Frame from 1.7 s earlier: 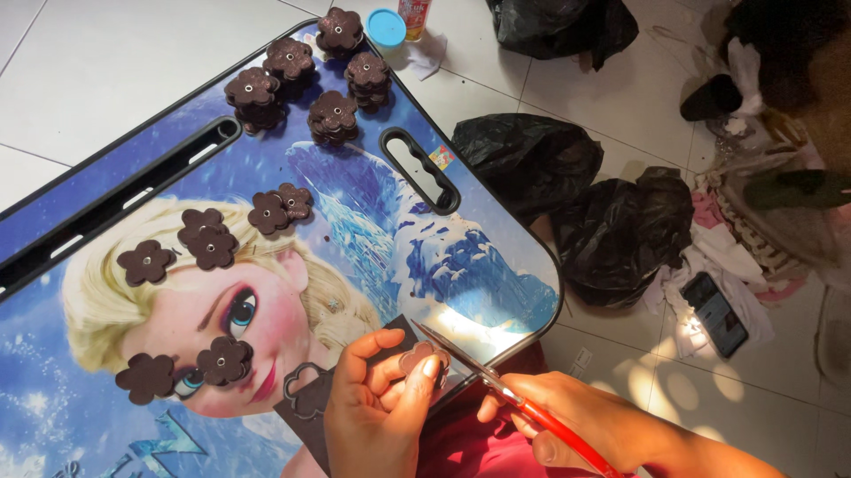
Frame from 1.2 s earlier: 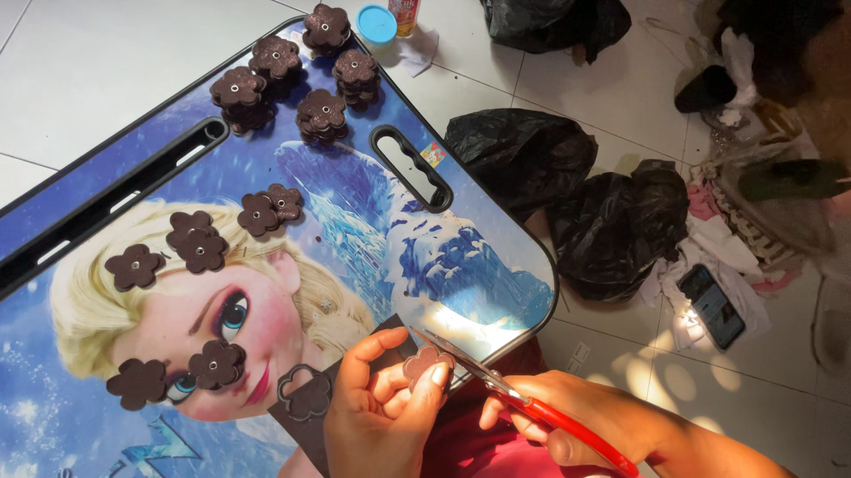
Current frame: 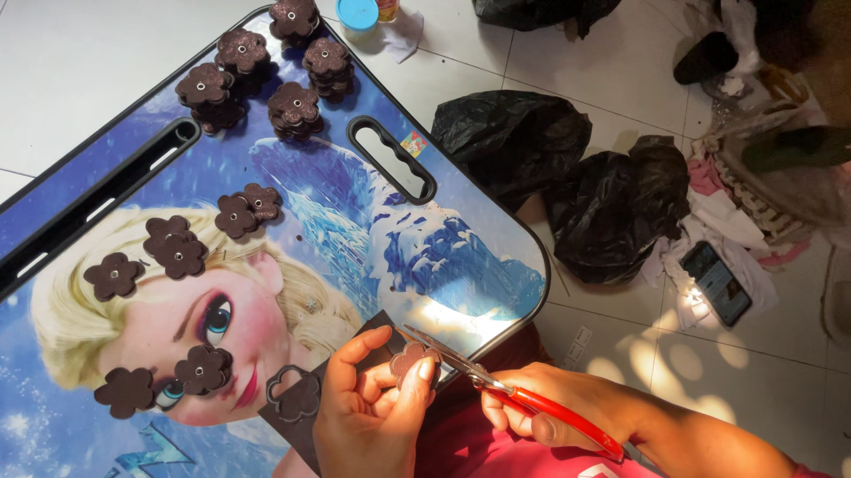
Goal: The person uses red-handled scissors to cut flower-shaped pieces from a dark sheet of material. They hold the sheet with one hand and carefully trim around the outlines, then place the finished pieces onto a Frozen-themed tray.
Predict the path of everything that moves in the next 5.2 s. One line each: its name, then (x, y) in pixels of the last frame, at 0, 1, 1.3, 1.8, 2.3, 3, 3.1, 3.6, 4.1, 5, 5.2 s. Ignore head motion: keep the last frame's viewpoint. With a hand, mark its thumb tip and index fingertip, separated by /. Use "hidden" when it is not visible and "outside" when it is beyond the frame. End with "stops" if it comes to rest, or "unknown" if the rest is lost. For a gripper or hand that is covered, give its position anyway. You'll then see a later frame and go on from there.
dark brown flower cutout: (414, 362) (413, 362) (411, 361) (408, 362) (403, 374) (395, 389) (394, 389) (390, 389) (390, 364) (417, 363) (419, 364)
left hand: (423, 369)/(385, 334) (422, 370)/(385, 337) (420, 370)/(384, 336) (416, 370)/(374, 332) (407, 386)/(359, 324) (394, 396)/(353, 331) (393, 395)/(353, 332) (385, 395)/(347, 334) (379, 364)/(367, 344) (412, 365)/(386, 342) (414, 366)/(388, 343)
right hand: (519, 433)/(505, 428) (528, 428)/(506, 427) (514, 431)/(514, 428) (511, 428)/(519, 424) (541, 431)/(534, 420) (534, 431)/(530, 425) (531, 432)/(532, 424) (533, 437)/(532, 430) (513, 419)/(479, 421) (515, 424)/(491, 420) (516, 425)/(503, 418)

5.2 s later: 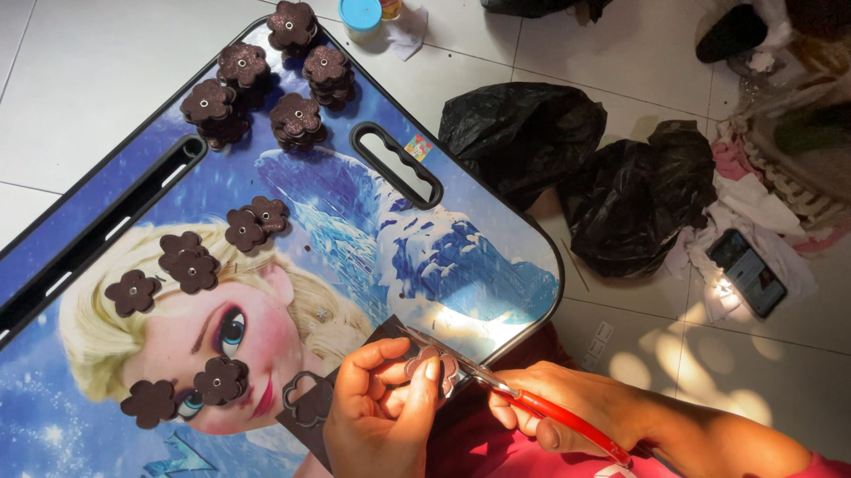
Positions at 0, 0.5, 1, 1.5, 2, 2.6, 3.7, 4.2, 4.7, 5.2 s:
dark brown flower cutout: (433, 369) (434, 368) (433, 369) (431, 371) (423, 377) (416, 380) (416, 375) (422, 374) (425, 372) (431, 370)
left hand: (428, 372)/(402, 348) (431, 372)/(404, 349) (431, 370)/(404, 348) (426, 374)/(397, 347) (423, 378)/(382, 344) (414, 379)/(372, 341) (427, 381)/(378, 330) (432, 380)/(382, 329) stops
right hand: (533, 438)/(522, 424) (542, 438)/(516, 422) (543, 439)/(529, 421) (527, 436)/(532, 421) (531, 446)/(538, 419) (554, 438)/(543, 419) (554, 435)/(525, 426) (557, 436)/(527, 424) (556, 433)/(532, 424) (551, 424)/(530, 429)

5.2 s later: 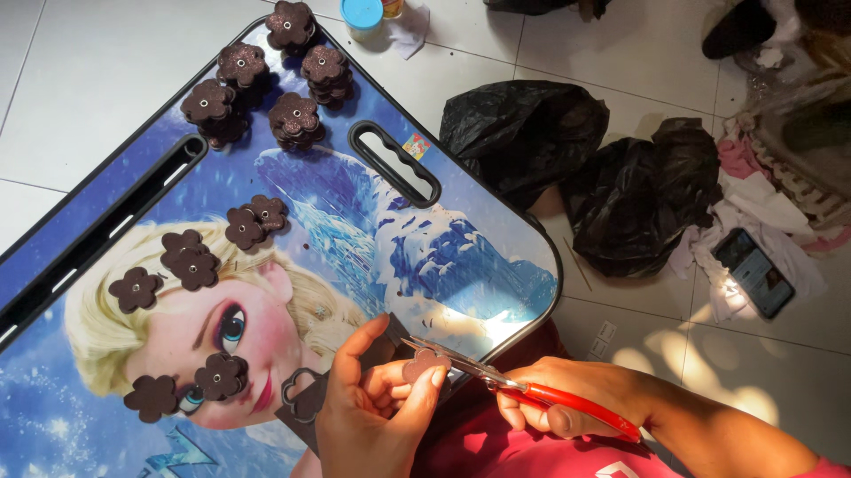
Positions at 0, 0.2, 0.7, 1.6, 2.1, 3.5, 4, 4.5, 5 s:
red-handled scissors: (521, 388) (522, 389) (520, 387) (517, 392) (517, 392) (510, 384) (509, 398) stops
left hand: (434, 374)/(383, 324) (435, 374)/(384, 324) (432, 374)/(384, 324) (426, 382)/(378, 327) (424, 383)/(379, 329) (417, 369)/(404, 342) (425, 377)/(408, 350) (433, 379)/(413, 352) (435, 380)/(417, 352)
right hand: (546, 423)/(525, 428) (540, 422)/(529, 428) (535, 427)/(529, 426) (543, 436)/(536, 427) (542, 427)/(539, 426) (542, 420)/(505, 422) (531, 447)/(503, 424) (533, 450)/(500, 422) (536, 449)/(512, 421)

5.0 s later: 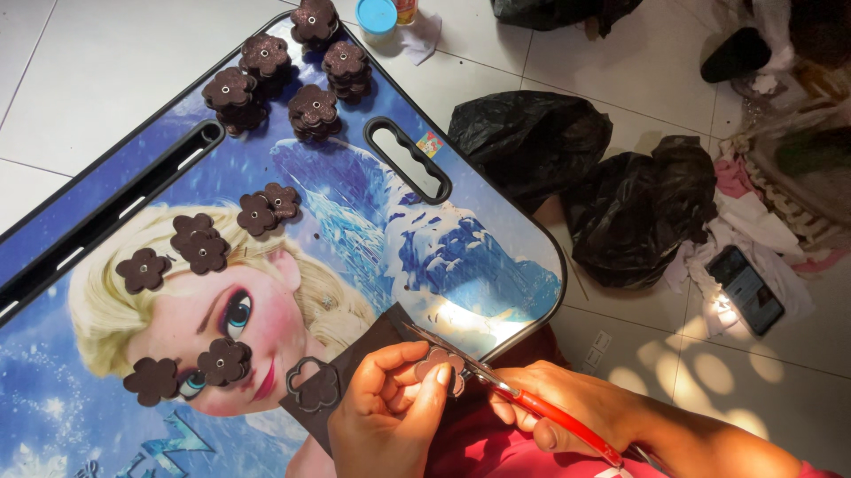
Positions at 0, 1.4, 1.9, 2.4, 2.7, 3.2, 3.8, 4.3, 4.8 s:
red-handled scissors: (516, 396) (517, 394) (518, 400) (520, 401) (520, 400) (521, 400) (521, 391) (516, 366) (511, 373)
dark brown flower cutout: (440, 370) (435, 377) (435, 382) (434, 384) (433, 384) (429, 384) (420, 379) (414, 334) (426, 350)
left hand: (439, 377)/(421, 348) (436, 380)/(410, 352) (434, 384)/(409, 358) (434, 385)/(410, 361) (433, 385)/(409, 361) (430, 388)/(406, 363) (422, 379)/(399, 354) (366, 344)/(366, 298) (413, 353)/(409, 325)
right hand: (544, 441)/(515, 420) (534, 435)/(512, 423) (537, 446)/(521, 429) (543, 446)/(530, 426) (548, 444)/(534, 427) (544, 444)/(542, 425) (534, 438)/(545, 417) (552, 390)/(517, 410) (537, 408)/(506, 410)

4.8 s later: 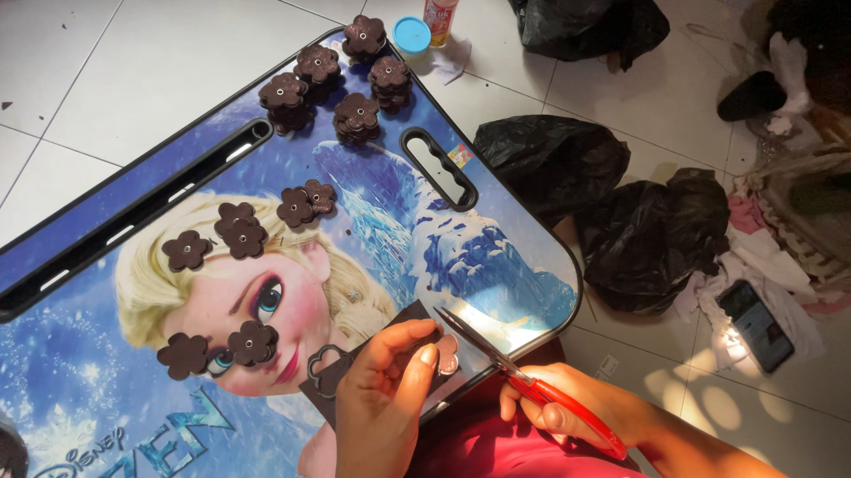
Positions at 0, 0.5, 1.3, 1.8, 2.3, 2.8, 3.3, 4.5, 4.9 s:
red-handled scissors: (524, 381) (522, 396) (527, 396) (529, 398) (530, 398) (530, 401) (532, 400) (530, 392) (528, 399)
dark brown flower cutout: (443, 353) (444, 370) (456, 376) (456, 377) (458, 377) (455, 378) (450, 380) (426, 366) (437, 373)
left hand: (431, 355)/(427, 329) (442, 362)/(410, 317) (452, 370)/(419, 322) (452, 372)/(419, 323) (454, 371)/(420, 322) (451, 372)/(416, 325) (448, 371)/(413, 321) (437, 368)/(387, 309) (447, 377)/(400, 319)
right hand: (551, 413)/(515, 420) (555, 434)/(507, 431) (543, 432)/(515, 429) (563, 432)/(520, 435) (554, 434)/(525, 434) (519, 414)/(529, 434) (535, 438)/(537, 433) (556, 426)/(527, 431) (551, 438)/(521, 437)

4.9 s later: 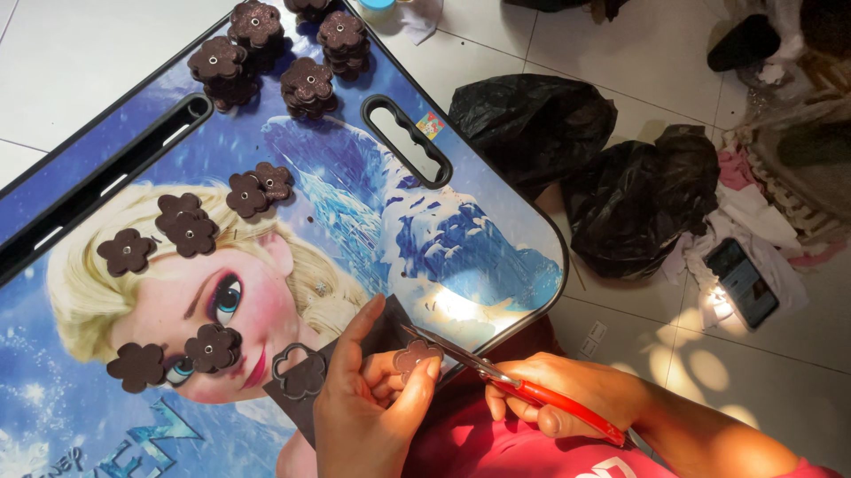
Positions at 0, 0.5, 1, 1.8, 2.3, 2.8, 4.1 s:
red-handled scissors: (512, 385) (514, 388) (517, 388) (520, 390) (515, 374) (509, 384) (527, 396)
dark brown flower cutout: (418, 361) (422, 367) (422, 368) (416, 375) (407, 360) (412, 363) (446, 364)
left hand: (428, 365)/(376, 306) (434, 372)/(380, 305) (434, 371)/(381, 303) (426, 378)/(372, 303) (415, 364)/(370, 301) (416, 368)/(413, 349) (447, 373)/(450, 360)
right hand: (535, 430)/(507, 420) (548, 436)/(516, 419) (541, 436)/(532, 412) (566, 439)/(533, 418) (552, 408)/(503, 413) (529, 432)/(499, 415) (533, 466)/(508, 409)

